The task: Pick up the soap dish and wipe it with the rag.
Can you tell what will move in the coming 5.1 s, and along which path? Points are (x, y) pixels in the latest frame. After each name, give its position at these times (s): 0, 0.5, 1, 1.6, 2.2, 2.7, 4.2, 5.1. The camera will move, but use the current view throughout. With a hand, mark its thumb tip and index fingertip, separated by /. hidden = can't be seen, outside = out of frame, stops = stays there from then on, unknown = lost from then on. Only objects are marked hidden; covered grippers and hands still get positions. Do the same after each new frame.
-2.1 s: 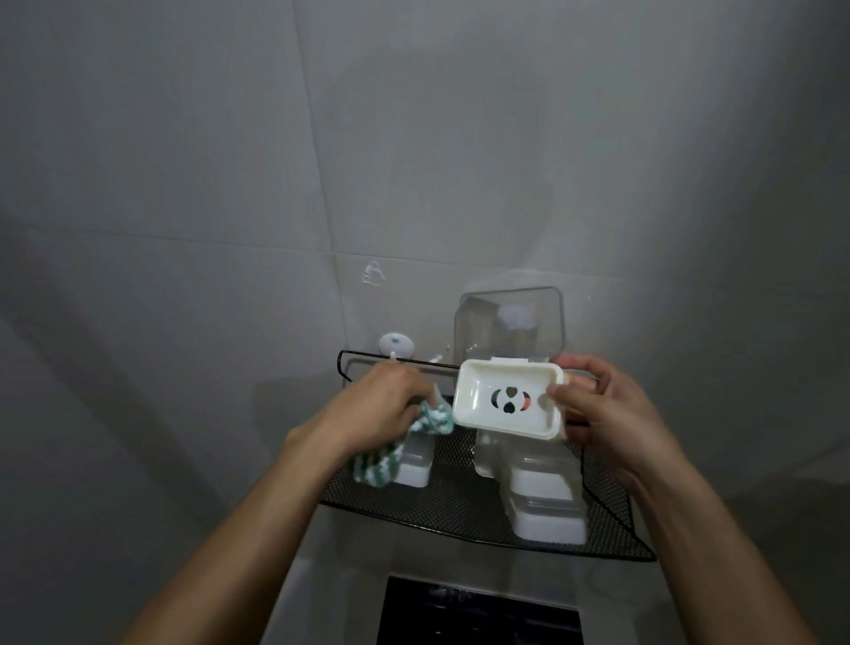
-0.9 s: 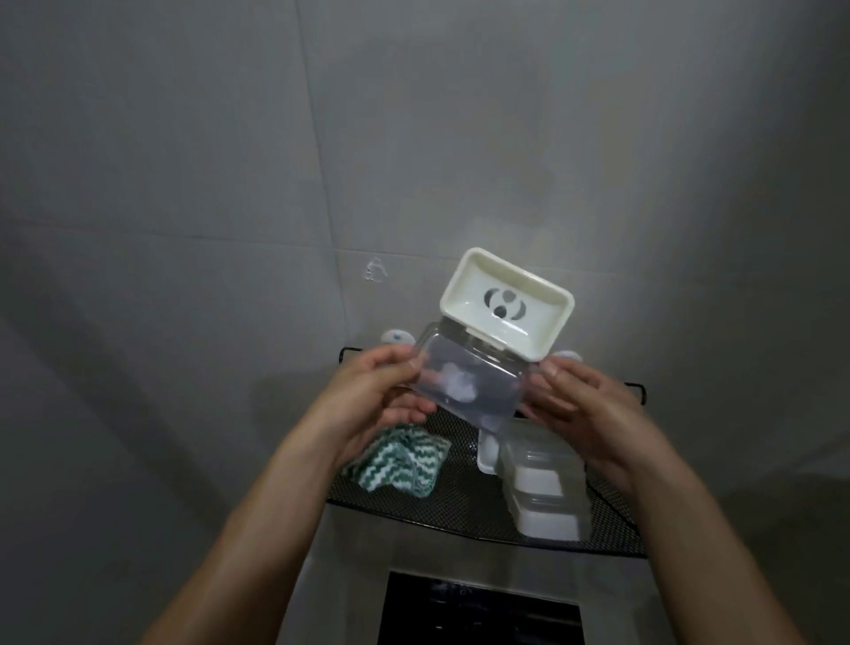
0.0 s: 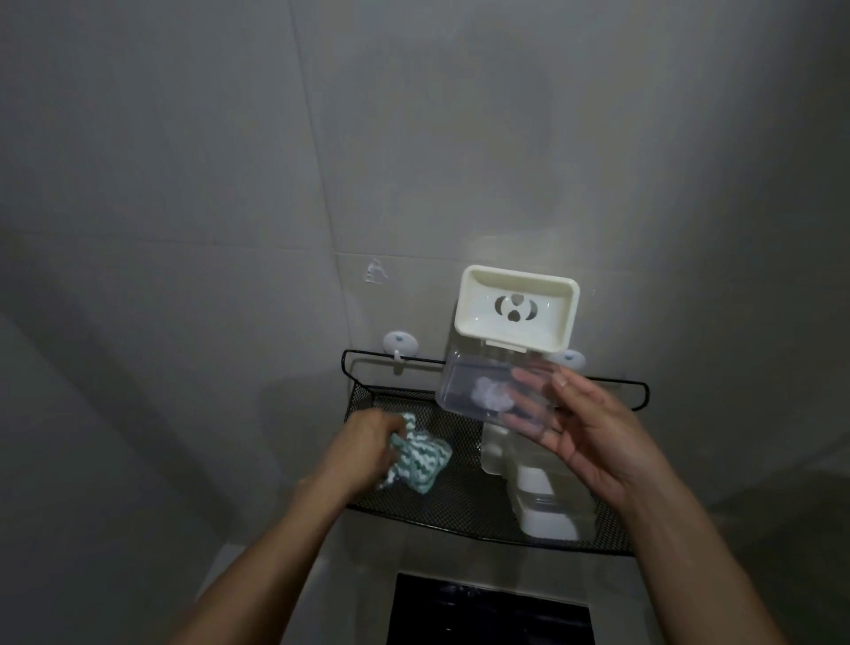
cream soap dish with clear hinged lid: (510, 336) (506, 331) (497, 331) (496, 331) (478, 330) (496, 330) (508, 330) (508, 317)
green and white striped rag: (416, 455) (436, 372) (483, 373) (507, 404) (498, 399) (470, 371) (510, 434) (384, 457)
left hand: (393, 443)/(401, 435) (426, 340)/(422, 331) (491, 372)/(480, 352) (492, 401)/(522, 397) (498, 393)/(495, 380) (476, 366)/(465, 359) (519, 412)/(536, 384) (410, 386)/(403, 367)
right hand: (549, 381)/(524, 370) (536, 374)/(517, 363) (526, 375)/(504, 365) (530, 371)/(500, 368) (517, 373)/(492, 368) (528, 374)/(502, 367) (537, 373)/(516, 370) (522, 369)/(508, 352)

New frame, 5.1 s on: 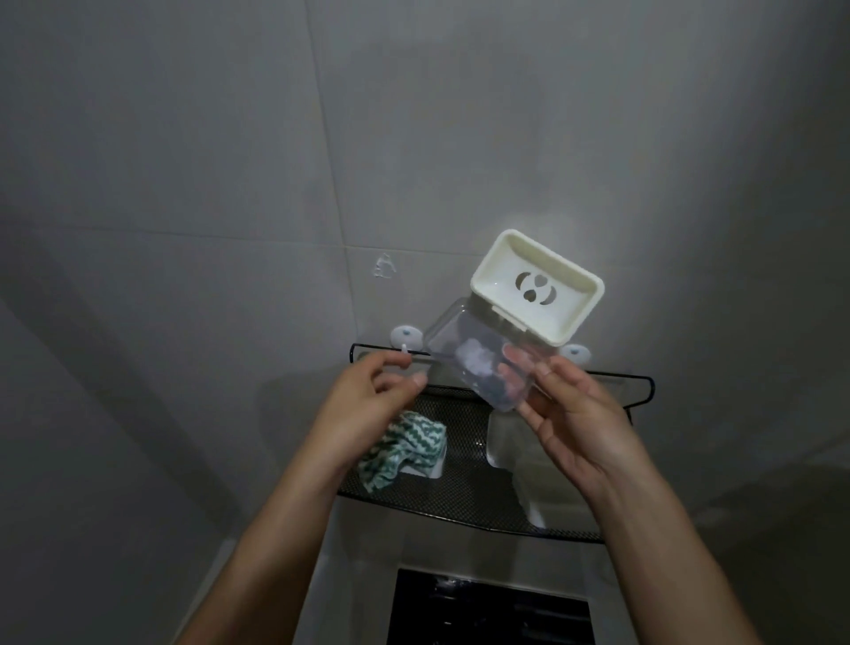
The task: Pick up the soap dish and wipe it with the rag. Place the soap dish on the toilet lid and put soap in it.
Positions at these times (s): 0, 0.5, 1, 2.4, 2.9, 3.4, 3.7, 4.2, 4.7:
cream soap dish with clear hinged lid: (518, 311) (472, 332) (404, 404) outside hidden hidden hidden hidden hidden
left hand: (421, 379)/(413, 361) (392, 355)/(390, 324) (348, 328)/(364, 312) outside unknown
right hand: (532, 363)/(517, 347) (485, 383)/(485, 365) (463, 408)/(471, 370) outside unknown

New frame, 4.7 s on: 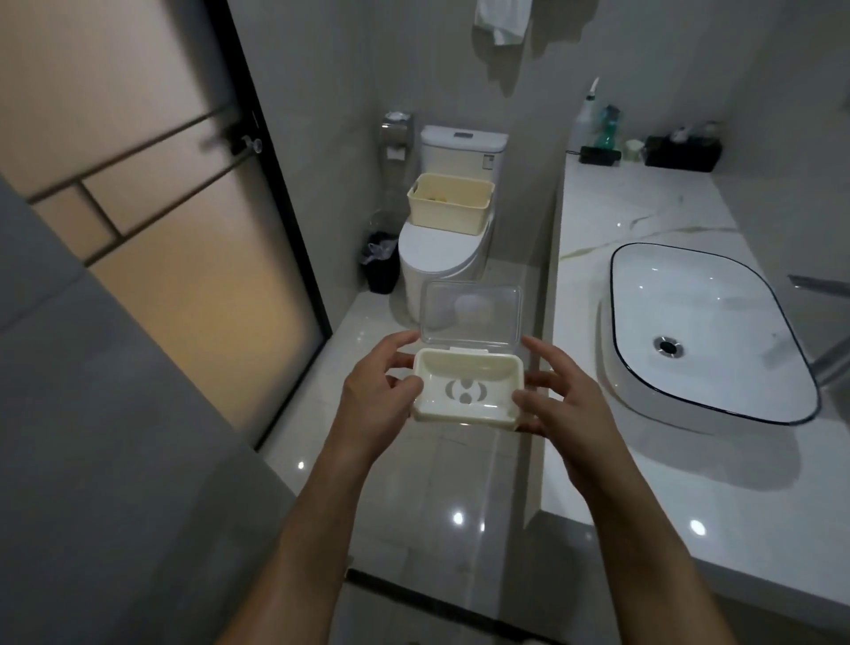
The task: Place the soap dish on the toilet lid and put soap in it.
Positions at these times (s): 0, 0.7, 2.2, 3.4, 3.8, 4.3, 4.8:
cream soap dish with clear hinged lid: (469, 366) (416, 242) (442, 184) (449, 240) (450, 239) (449, 231) (449, 231)
left hand: (415, 383)/(419, 332) (382, 256)/(383, 228) (423, 189)/(428, 180) (434, 243)/(436, 235) (435, 241)/(438, 233) (432, 200)/(431, 198) (441, 200)/(440, 200)
right hand: (517, 397)/(522, 336) (445, 255)/(449, 223) (454, 194)/(462, 180) (461, 249)/(466, 238) (462, 247)/(467, 236) (478, 210)/(480, 208) (461, 202)/(463, 202)

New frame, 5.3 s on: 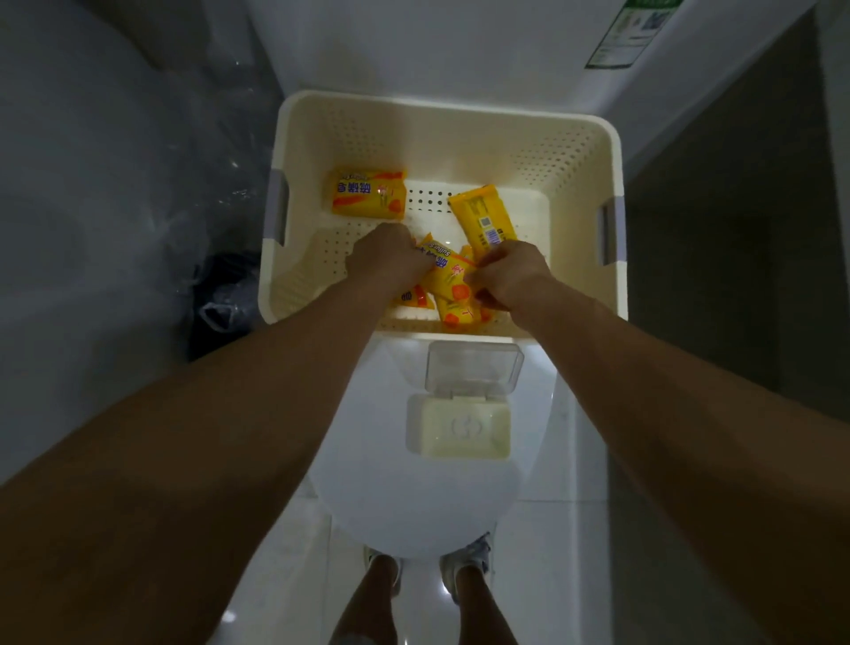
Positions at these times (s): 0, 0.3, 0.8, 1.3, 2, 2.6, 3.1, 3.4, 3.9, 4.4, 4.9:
cream soap dish with clear hinged lid: (467, 410) (467, 410) (467, 410) (467, 410) (467, 410) (467, 410) (467, 410) (467, 410) (479, 424) (475, 440) (516, 442)
yellow wrapped soap bar: (445, 269) (439, 209) (476, 276) (572, 307) (490, 434) (470, 431) (470, 432) (468, 432) (472, 434) (472, 434) (512, 436)
left hand: (431, 257)/(414, 253) (434, 205)/(415, 183) (500, 254)/(499, 226) (512, 283)/(479, 254) (451, 430)/(443, 413) (440, 428)/(429, 415) (444, 419)/(434, 417) (432, 416)/(426, 421) (422, 390)/(430, 365) (426, 440)/(416, 425) (466, 446)/(456, 428)
right hand: (469, 286)/(476, 272) (456, 254)/(473, 230) (514, 268)/(520, 265) (605, 319)/(617, 322) (524, 443)/(528, 458) (505, 432)/(500, 433) (500, 419)/(511, 423) (494, 419)/(500, 422) (535, 410)/(533, 378) (513, 443)/(520, 429) (545, 443)/(558, 424)

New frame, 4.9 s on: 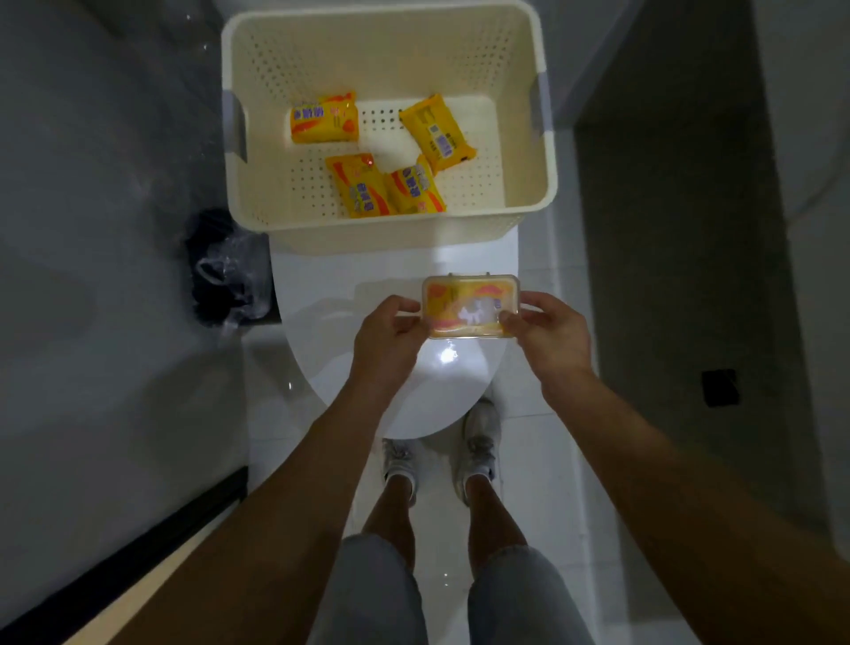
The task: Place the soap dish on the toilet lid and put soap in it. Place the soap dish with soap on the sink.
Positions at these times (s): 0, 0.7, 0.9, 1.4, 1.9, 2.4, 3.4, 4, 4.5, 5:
cream soap dish with clear hinged lid: (470, 306) hidden hidden hidden hidden hidden outside outside hidden hidden
yellow wrapped soap bar: (470, 307) hidden hidden hidden hidden hidden outside outside hidden hidden

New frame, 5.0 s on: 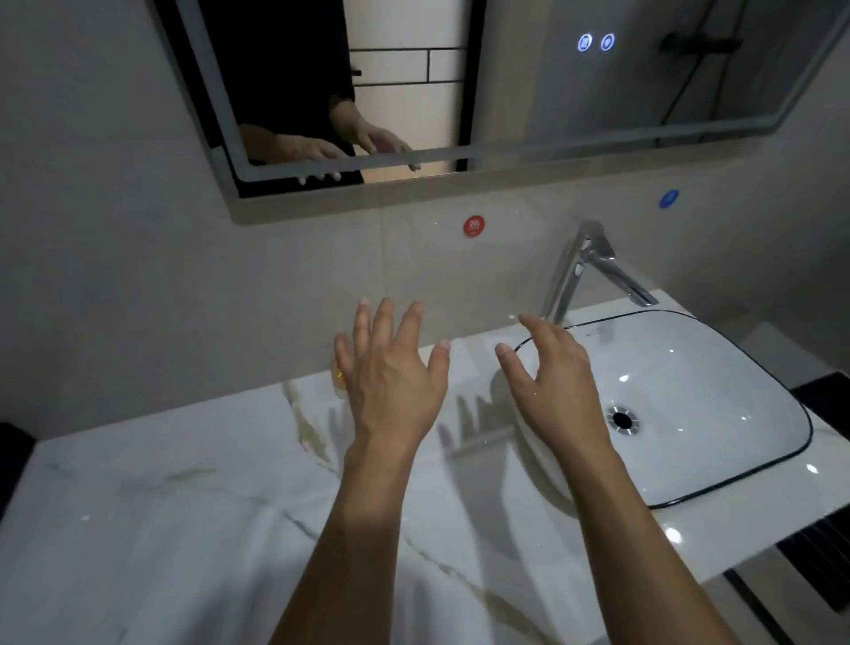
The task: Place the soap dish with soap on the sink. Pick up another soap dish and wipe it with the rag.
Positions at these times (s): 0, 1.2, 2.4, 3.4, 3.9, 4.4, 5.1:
left hand: (439, 338)/(414, 299) outside outside outside outside outside outside
right hand: (504, 346)/(521, 315) outside outside outside outside outside outside

